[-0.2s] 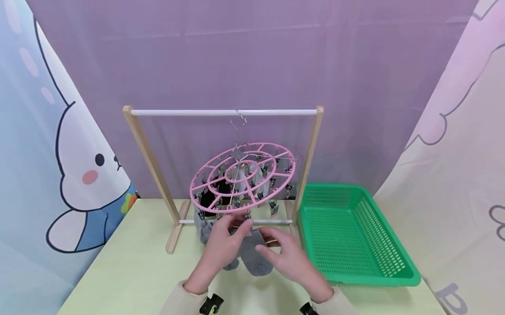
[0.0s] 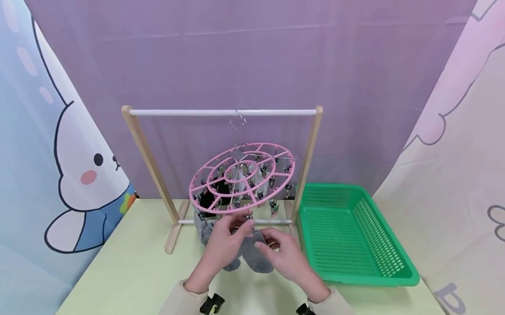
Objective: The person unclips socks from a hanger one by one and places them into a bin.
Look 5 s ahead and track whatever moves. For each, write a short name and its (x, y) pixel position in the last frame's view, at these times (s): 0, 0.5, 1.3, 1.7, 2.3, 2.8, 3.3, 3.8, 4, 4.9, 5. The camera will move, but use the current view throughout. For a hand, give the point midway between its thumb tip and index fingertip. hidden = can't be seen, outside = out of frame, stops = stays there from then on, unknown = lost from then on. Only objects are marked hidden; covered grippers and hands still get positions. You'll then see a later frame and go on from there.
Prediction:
dark gray sock: (255, 252) (255, 260) (259, 259) (273, 260) (312, 233) (330, 228) (333, 247) (336, 265) stops
dark gray sock: (233, 264) (233, 264) (233, 264) (233, 264) (233, 264) (233, 264) (233, 264) (233, 264) (233, 264) (226, 255) (227, 258)
left hand: (252, 218) (254, 221) (250, 218) (247, 218) (248, 218) (251, 217) (251, 218) (251, 218) (248, 219) (218, 220) (220, 220)
right hand: (253, 240) (255, 245) (261, 252) (275, 249) (318, 223) (337, 217) (336, 236) (327, 229) (316, 228) (290, 234) (288, 235)

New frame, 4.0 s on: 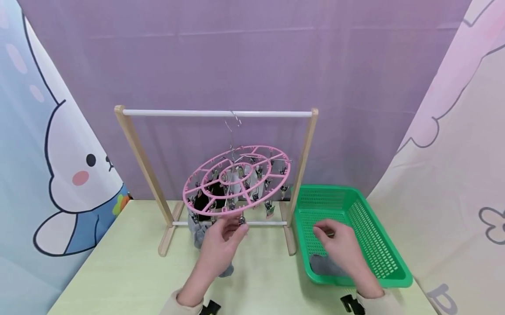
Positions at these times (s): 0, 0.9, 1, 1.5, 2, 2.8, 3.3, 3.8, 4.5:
dark gray sock: (227, 270) (220, 257) (222, 261) (229, 264) (248, 263) (257, 267) (281, 259) (329, 228) (330, 266)
left hand: (243, 221) (213, 222) (215, 222) (225, 225) (243, 228) (252, 229) (254, 227) (256, 226) (254, 223)
right hand: (312, 229) (285, 236) (283, 237) (268, 241) (253, 243) (255, 246) (281, 241) (333, 214) (324, 233)

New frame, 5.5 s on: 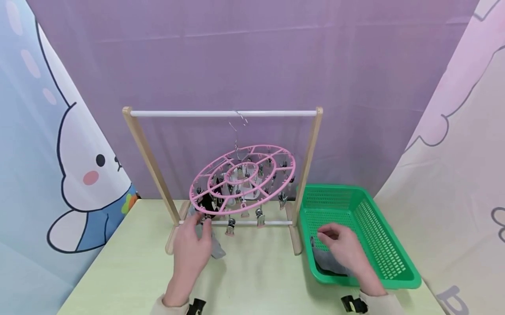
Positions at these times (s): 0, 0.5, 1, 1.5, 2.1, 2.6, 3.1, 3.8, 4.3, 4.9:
light gray sock: (216, 248) (219, 253) (228, 253) (242, 258) (253, 259) (255, 263) (259, 266) (292, 245) (332, 223) (334, 253)
left hand: (204, 217) (212, 219) (225, 227) (241, 232) (254, 231) (256, 233) (252, 232) (254, 231) (253, 230) (245, 229)
right hand: (317, 233) (312, 234) (305, 234) (282, 243) (261, 249) (261, 252) (263, 257) (297, 235) (338, 217) (333, 244)

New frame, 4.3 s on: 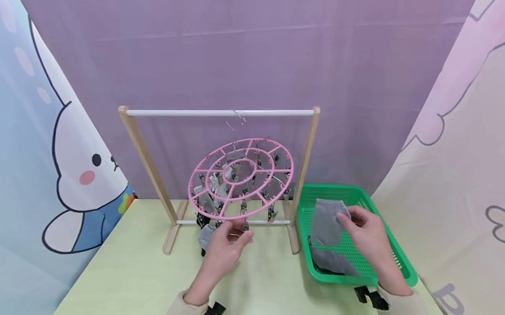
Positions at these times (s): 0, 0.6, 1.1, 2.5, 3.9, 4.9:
light gray sock: (328, 222) (331, 252) (327, 256) (326, 258) hidden (338, 265)
light gray sock: (205, 236) (205, 236) (205, 236) (205, 236) (205, 236) (263, 245)
left hand: (250, 229) (242, 229) (221, 228) (230, 215) (245, 220) (241, 225)
right hand: (334, 216) (330, 243) (327, 250) (324, 252) (297, 240) (264, 224)

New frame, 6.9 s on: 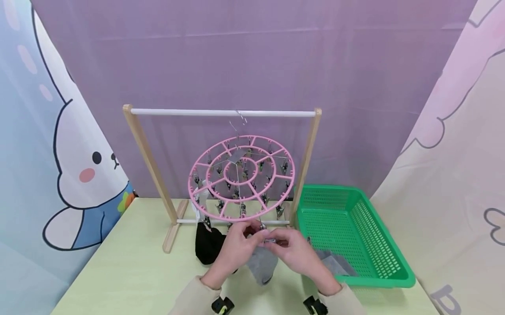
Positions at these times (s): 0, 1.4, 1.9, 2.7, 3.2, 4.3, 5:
light gray sock: (262, 264) (341, 218) (339, 247) (335, 251) (335, 252) (353, 256) (353, 256)
left hand: (266, 232) (266, 230) (265, 229) (250, 236) (227, 214) (227, 219) (248, 219)
right hand: (260, 243) (336, 207) (333, 237) (326, 247) (326, 247) (318, 231) (277, 234)

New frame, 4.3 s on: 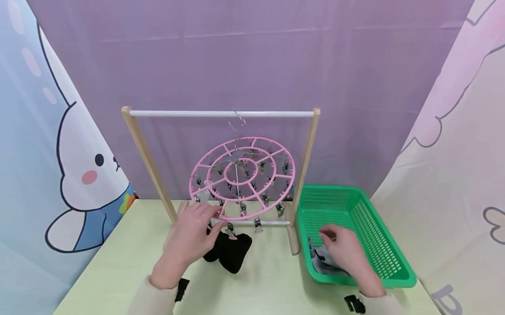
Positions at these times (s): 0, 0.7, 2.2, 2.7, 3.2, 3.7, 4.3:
black sock: (234, 252) (234, 252) (261, 258) (261, 258) (259, 257) (260, 262) (286, 246)
left hand: (223, 218) (244, 219) (248, 220) (253, 232) stops
right hand: (317, 234) (274, 235) (258, 244) (257, 246) (260, 244) (260, 251) (289, 234)

